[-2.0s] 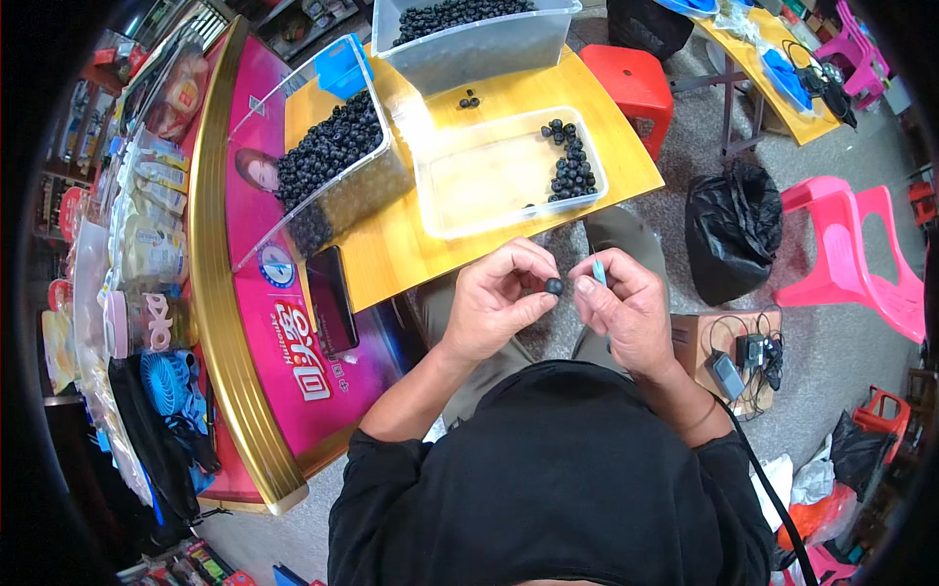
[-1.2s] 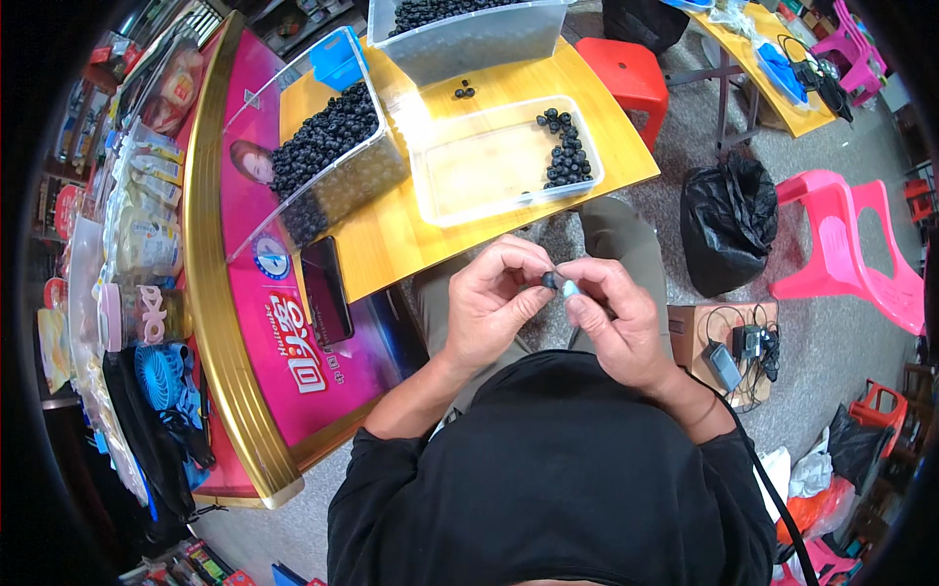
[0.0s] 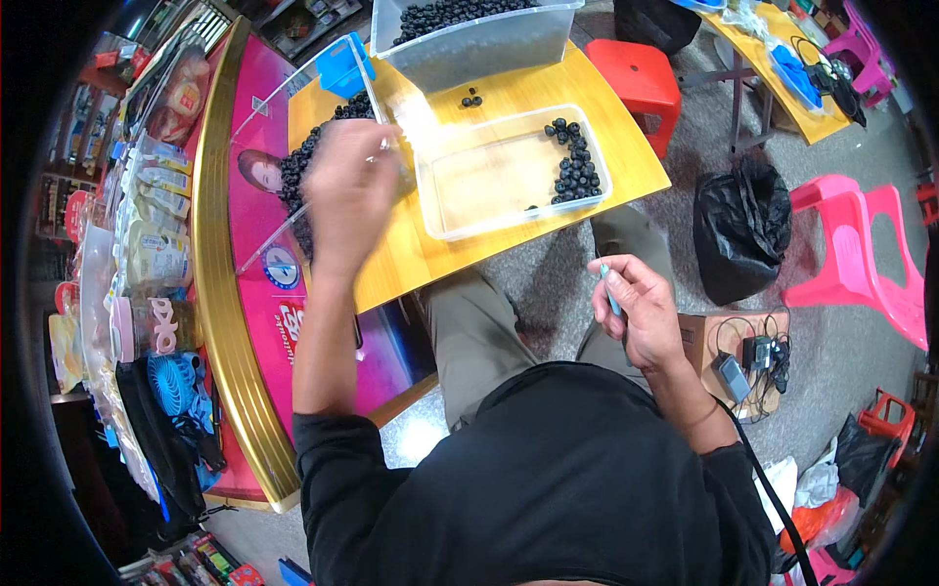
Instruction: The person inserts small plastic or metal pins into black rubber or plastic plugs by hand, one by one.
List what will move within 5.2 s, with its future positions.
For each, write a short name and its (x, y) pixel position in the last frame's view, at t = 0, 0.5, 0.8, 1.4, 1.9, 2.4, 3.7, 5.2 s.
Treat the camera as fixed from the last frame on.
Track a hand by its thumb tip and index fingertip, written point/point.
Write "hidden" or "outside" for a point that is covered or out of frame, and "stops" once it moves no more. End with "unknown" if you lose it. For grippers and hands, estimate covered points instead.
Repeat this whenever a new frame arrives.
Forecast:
light blue craft knife: (610, 290) (618, 283) (608, 282) (589, 274) (584, 298) (582, 301) (580, 308) (630, 263)
black plug: (531, 208) (535, 209) (519, 180) (545, 290) (552, 302) (549, 299) (554, 320) hidden
left hand: (391, 156)/(393, 131) (528, 213)/(530, 206) (505, 191)/(508, 184) (541, 303)/(536, 282) (550, 313)/(537, 287) (547, 307)/(520, 285) (549, 322)/(509, 326) (540, 189)/(548, 180)
right hand: (611, 271)/(592, 267) (619, 266)/(601, 265) (610, 265)/(594, 262) (582, 278)/(570, 267) (560, 304)/(559, 290) (582, 311)/(573, 291) (563, 322)/(561, 313) (614, 268)/(608, 264)

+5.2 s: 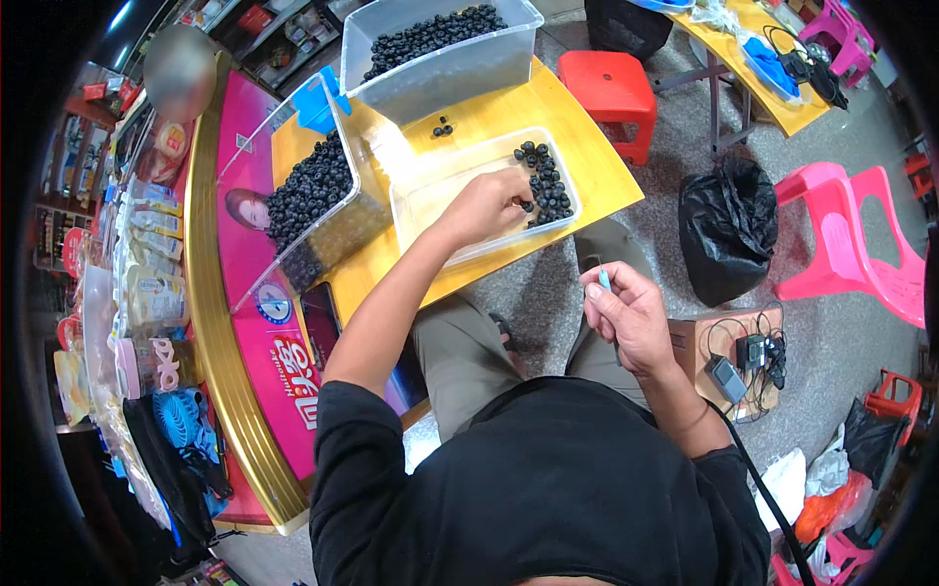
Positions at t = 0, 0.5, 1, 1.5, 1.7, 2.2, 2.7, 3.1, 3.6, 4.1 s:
light blue craft knife: (605, 283) (575, 288) (567, 325) (568, 320) (572, 322) (540, 325) (540, 332) (561, 318) (576, 313) (596, 301)
black plug: (527, 207) (536, 295) (529, 319) (531, 318) (532, 317) (529, 313) (527, 318) (524, 321) (408, 298) hidden
left hand: (519, 213)/(526, 204) (524, 298)/(538, 285) (528, 330)/(533, 305) (525, 325)/(530, 302) (524, 324)/(528, 304) (519, 320)/(523, 297) (513, 320)/(523, 300) (516, 325)/(522, 306) (406, 303)/(403, 281) (436, 211)/(443, 189)
right hand: (589, 289)/(584, 285) (547, 297)/(553, 283) (544, 322)/(546, 314) (536, 315)/(541, 303) (547, 310)/(541, 306) (544, 338)/(544, 310) (543, 343)/(540, 313) (557, 327)/(551, 315) (557, 305)/(553, 308) (586, 279)/(573, 288)

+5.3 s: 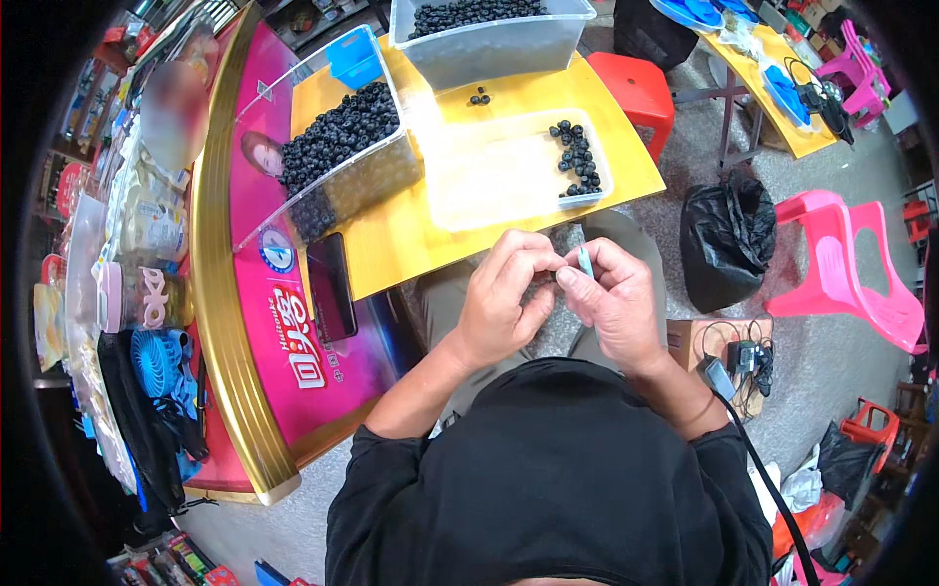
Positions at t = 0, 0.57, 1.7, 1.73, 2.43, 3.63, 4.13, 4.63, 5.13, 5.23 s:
light blue craft knife: (585, 265) (628, 297) (626, 289) (627, 290) (603, 270) (573, 287) (573, 294) (595, 281) (617, 289) (629, 288)
black plug: (556, 274) (334, 166) hidden hidden hidden hidden hidden hidden hidden hidden
black plug: hidden hidden (566, 186) (564, 182) (571, 258) (562, 271) (563, 278) (560, 283) (354, 168) (261, 132)
left hand: (549, 282)/(555, 263) (338, 174)/(331, 160) (558, 192)/(552, 179) (556, 189)/(549, 177) (561, 266)/(560, 249) (561, 281)/(562, 256) (561, 285)/(561, 263) (563, 290)/(561, 270) (353, 175)/(346, 156) (271, 147)/(265, 124)
right hand: (562, 273)/(563, 271) (613, 273)/(603, 273) (613, 272)/(606, 273) (614, 272)/(607, 273) (583, 255)/(580, 255) (575, 299)/(577, 269) (573, 306)/(578, 272) (586, 290)/(582, 288) (602, 265)/(593, 273) (619, 259)/(608, 269)

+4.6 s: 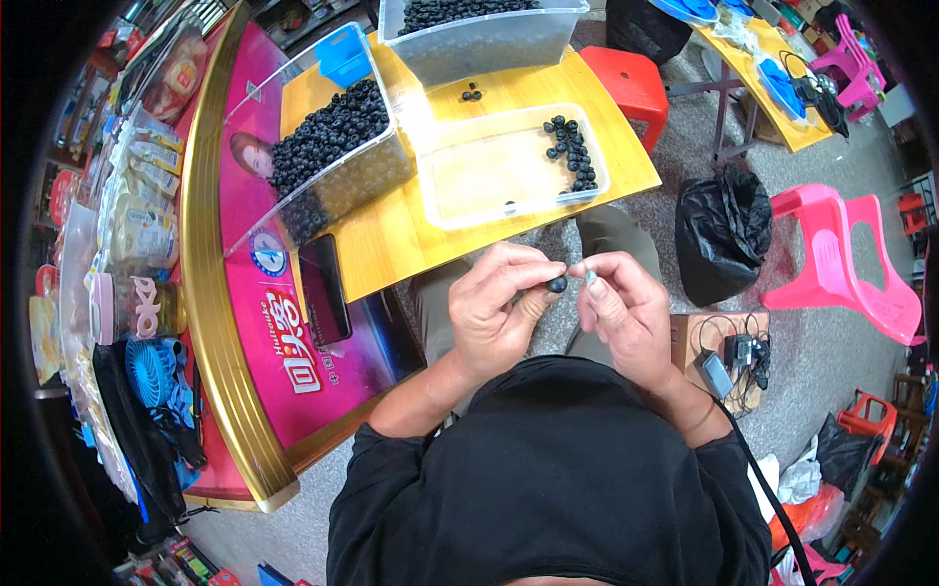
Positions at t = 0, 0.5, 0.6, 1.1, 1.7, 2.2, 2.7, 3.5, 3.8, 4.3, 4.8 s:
light blue craft knife: (591, 280) (614, 286) (626, 285) (640, 276) (638, 275) (626, 273) (614, 264) (608, 263) (582, 277) (590, 282) (601, 266)
black plug: (556, 283) (341, 169) (247, 135) hidden hidden hidden hidden hidden hidden hidden hidden
black plug: (509, 205) (509, 205) (509, 205) (509, 205) (517, 180) (524, 159) (568, 238) (568, 260) (574, 260) (569, 273) (568, 273)
left hand: (558, 289)/(557, 270) (340, 177)/(333, 157) (257, 150)/(250, 127) (501, 191)/(501, 179) (491, 186)/(489, 180) (527, 174)/(516, 162) (572, 254)/(568, 230) (569, 273)/(567, 255) (570, 272)/(569, 252) (562, 278)/(567, 262) (566, 282)/(568, 266)
right hand: (582, 289)/(578, 287) (598, 262)/(589, 271) (615, 256)/(604, 266) (632, 244)/(623, 254) (628, 247)/(620, 255) (614, 247)/(607, 254) (593, 244)/(585, 245) (594, 269)/(588, 263) (587, 289)/(589, 253) (592, 290)/(589, 260) (575, 275)/(582, 264)

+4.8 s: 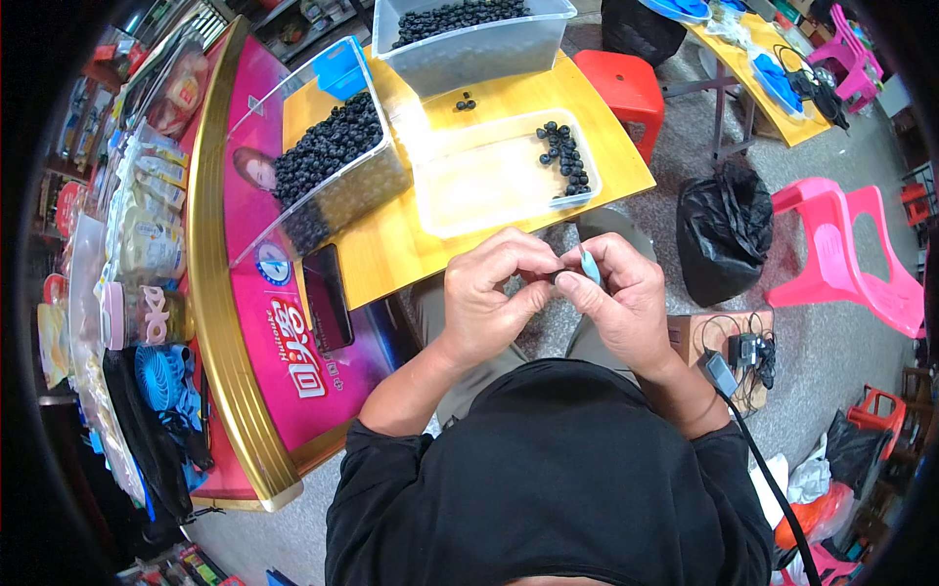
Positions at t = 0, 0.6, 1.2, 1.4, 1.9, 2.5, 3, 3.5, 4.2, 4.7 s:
light blue craft knife: (590, 268) (623, 266) (648, 265) (645, 263) (605, 266) (607, 287) (627, 276) (629, 262) (594, 270) (593, 272)
black plug: hidden hidden (558, 199) (559, 195) (568, 257) (433, 213) hidden hidden hidden hidden
black plug: hidden hidden hidden hidden hidden hidden hidden (538, 137) (566, 252) (557, 264)
left hand: (556, 284)/(556, 269) (295, 142)/(283, 124) (547, 202)/(548, 195) (552, 198)/(553, 191) (557, 270)/(562, 255) (424, 216)/(421, 204) (516, 158)/(518, 144) (545, 169)/(531, 161) (570, 264)/(566, 242) (552, 274)/(560, 254)

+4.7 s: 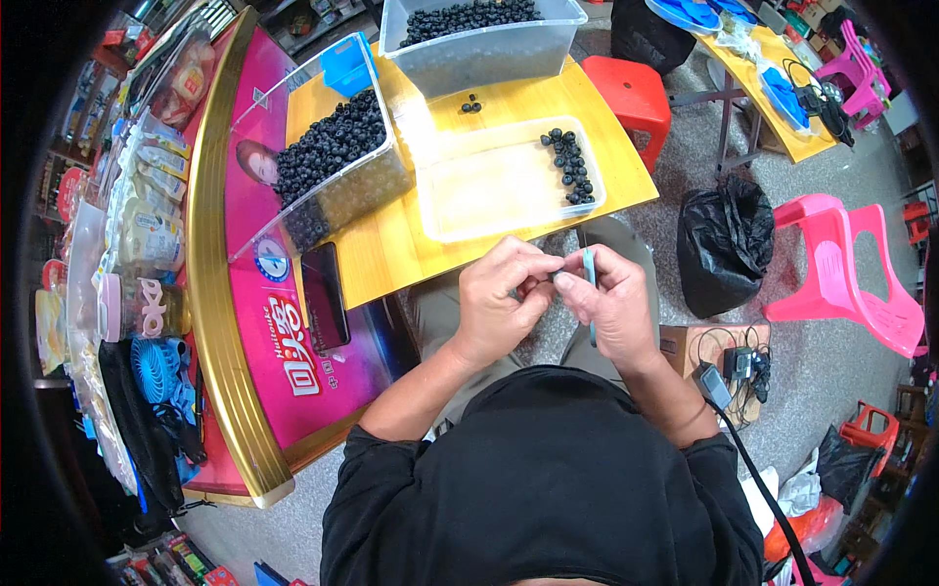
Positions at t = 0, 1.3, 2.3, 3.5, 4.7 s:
light blue craft knife: (591, 284) (569, 284) (628, 270) hidden (584, 274)
black plug: (556, 274) (539, 283) hidden hidden hidden
left hand: (551, 284)/(560, 265) (535, 292)/(540, 277) (515, 160)/(526, 130) (508, 156)/(511, 146) (563, 282)/(555, 254)
right hand: (563, 272)/(561, 271) (573, 294)/(564, 274) (616, 254)/(610, 259) unknown

